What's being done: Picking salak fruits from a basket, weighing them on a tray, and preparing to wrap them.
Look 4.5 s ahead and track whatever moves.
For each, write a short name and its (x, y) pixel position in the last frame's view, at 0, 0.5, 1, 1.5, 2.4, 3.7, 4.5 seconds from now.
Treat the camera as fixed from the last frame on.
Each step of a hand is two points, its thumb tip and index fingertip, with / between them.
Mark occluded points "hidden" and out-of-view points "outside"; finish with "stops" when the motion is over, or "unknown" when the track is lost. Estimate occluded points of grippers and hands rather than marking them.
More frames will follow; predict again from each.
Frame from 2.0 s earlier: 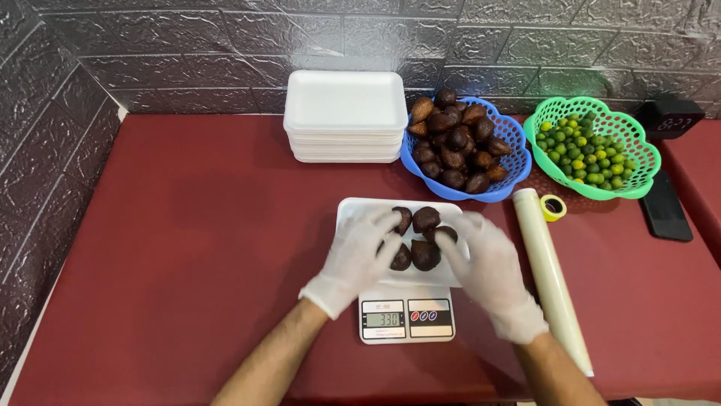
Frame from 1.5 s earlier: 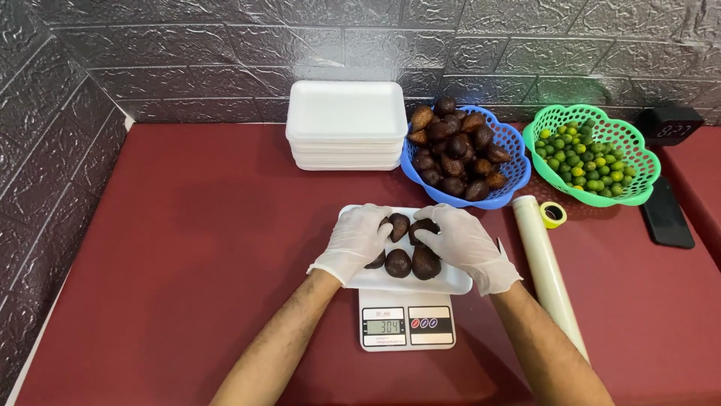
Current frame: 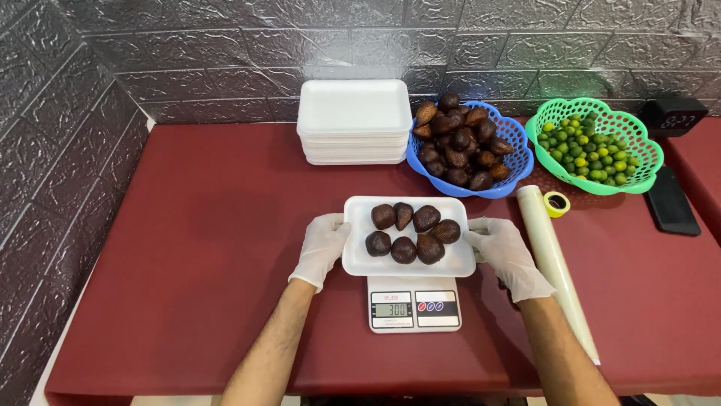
white foam tray of salak fruits: (408, 236) (378, 226) (304, 233) (238, 261) (222, 277) (234, 255) (234, 255)
white digital kitchen scale: (413, 300) (413, 300) (413, 300) (413, 300) (413, 300) (409, 270) (412, 271)
left hand: (345, 230)/(346, 226) (313, 228)/(318, 221) (244, 267)/(254, 252) (196, 321)/(204, 302) (189, 353)/(197, 331) (369, 249)/(360, 238) (375, 240)/(364, 233)
right hand: (462, 235)/(460, 227) (430, 213)/(428, 204) (341, 196)/(336, 188) (253, 209)/(247, 214) (223, 221)/(214, 229) (443, 238)/(447, 221) (441, 258)/(444, 235)

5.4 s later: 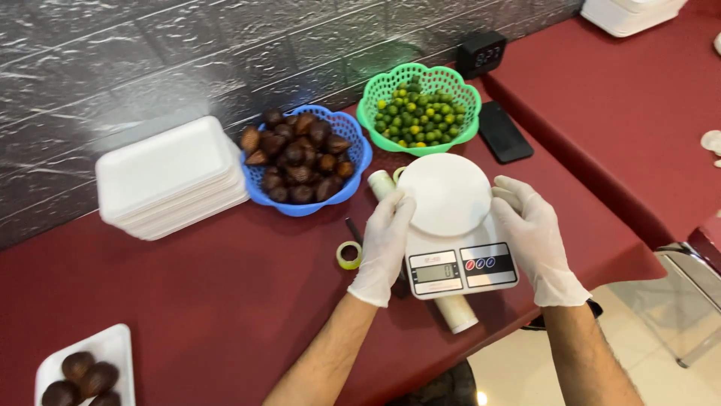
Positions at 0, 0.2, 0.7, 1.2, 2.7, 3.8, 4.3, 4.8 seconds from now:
white digital kitchen scale: (453, 226) (476, 217) (487, 217) (487, 220) (493, 212) stops
roll of plastic wrap: (448, 307) (448, 307) (448, 307) (448, 307) (389, 265) (212, 294) (188, 308) (200, 299)
left hand: (413, 196)/(402, 187) (445, 181)/(429, 178) (462, 180)/(446, 184) (466, 186)/(448, 190) (371, 262)/(376, 245) (217, 271)/(235, 259) (196, 282)/(227, 265) (204, 280)/(227, 272)
right hand: (493, 203)/(498, 177) (517, 195)/(520, 173) (522, 192)/(523, 175) (522, 196)/(523, 180) (390, 275)/(404, 229) (244, 285)/(236, 266) (255, 334)/(245, 334) (251, 359)/(237, 321)

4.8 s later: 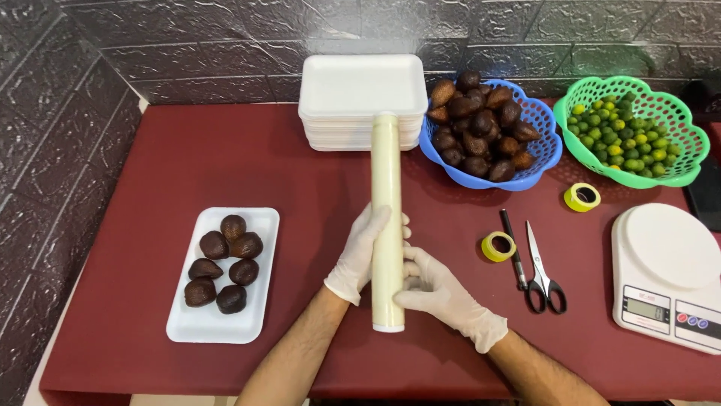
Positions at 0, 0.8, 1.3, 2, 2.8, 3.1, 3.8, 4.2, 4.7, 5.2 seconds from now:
right hand: (396, 297)/(386, 257) (380, 320)/(370, 290) (382, 322)/(362, 287) (387, 315)/(373, 292) (385, 310)/(377, 287) (387, 307)/(378, 293) (383, 313)/(371, 290) (387, 299)/(375, 279) (389, 282)/(373, 287) (384, 271)/(373, 278)

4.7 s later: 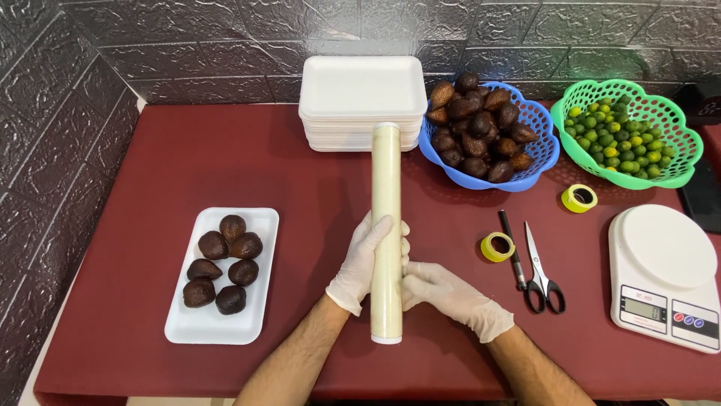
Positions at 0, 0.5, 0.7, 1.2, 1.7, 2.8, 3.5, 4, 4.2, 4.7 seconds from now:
roll of plastic wrap: (386, 232) (389, 234) (389, 234) (401, 246) (404, 249) (413, 259) (419, 265) (415, 266) (422, 268) (419, 271)
left hand: (393, 218)/(396, 216) (395, 220)/(398, 216) (394, 219)/(398, 216) (406, 230)/(413, 228) (408, 235)/(420, 245) (411, 238)/(429, 243) (416, 243)/(434, 237) (411, 240)/(430, 253) (422, 249)/(441, 244) (420, 247)/(440, 249)
right hand: (393, 282)/(376, 287) (388, 271)/(376, 278) (403, 260)/(393, 280) (400, 274)/(401, 218) (406, 261)/(393, 229) (412, 262)/(401, 221) (417, 254)/(411, 226) (431, 255)/(406, 230) (432, 246)/(420, 219) (430, 245)/(410, 239)

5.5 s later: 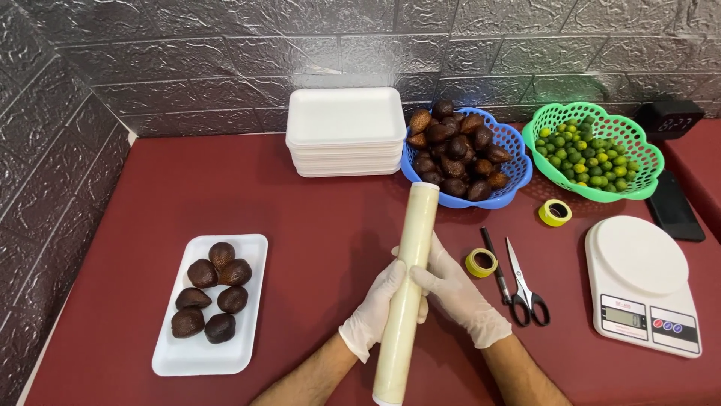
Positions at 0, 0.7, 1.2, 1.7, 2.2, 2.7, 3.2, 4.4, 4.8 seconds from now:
roll of plastic wrap: (407, 293) (411, 299) (406, 299) (411, 302) (409, 300) (412, 303) (417, 305) stops
left hand: (400, 262)/(422, 278) (413, 267)/(431, 264) (403, 263)/(431, 280) (410, 270)/(429, 280) (407, 268)/(434, 275) (414, 274)/(431, 279) (421, 279)/(438, 277) (424, 280)/(440, 282) (421, 281)/(439, 284)
right hand: (413, 269)/(405, 226) (409, 265)/(406, 245) (420, 251)/(401, 249) (421, 257)/(412, 245) (421, 243)/(409, 230) (430, 258)/(413, 233) (427, 255)/(419, 226) (432, 245)/(421, 228) (429, 235)/(423, 239)

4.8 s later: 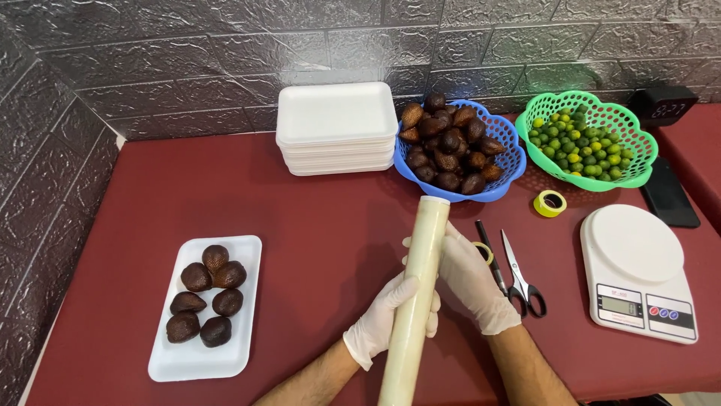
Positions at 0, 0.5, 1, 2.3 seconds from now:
left hand: (415, 279)/(434, 280) (422, 283)/(439, 280) (415, 280)/(437, 282) (427, 290)/(444, 279)
right hand: (422, 232)/(417, 236) (431, 235)/(420, 225) (441, 221)/(418, 219) (433, 238)/(441, 200)

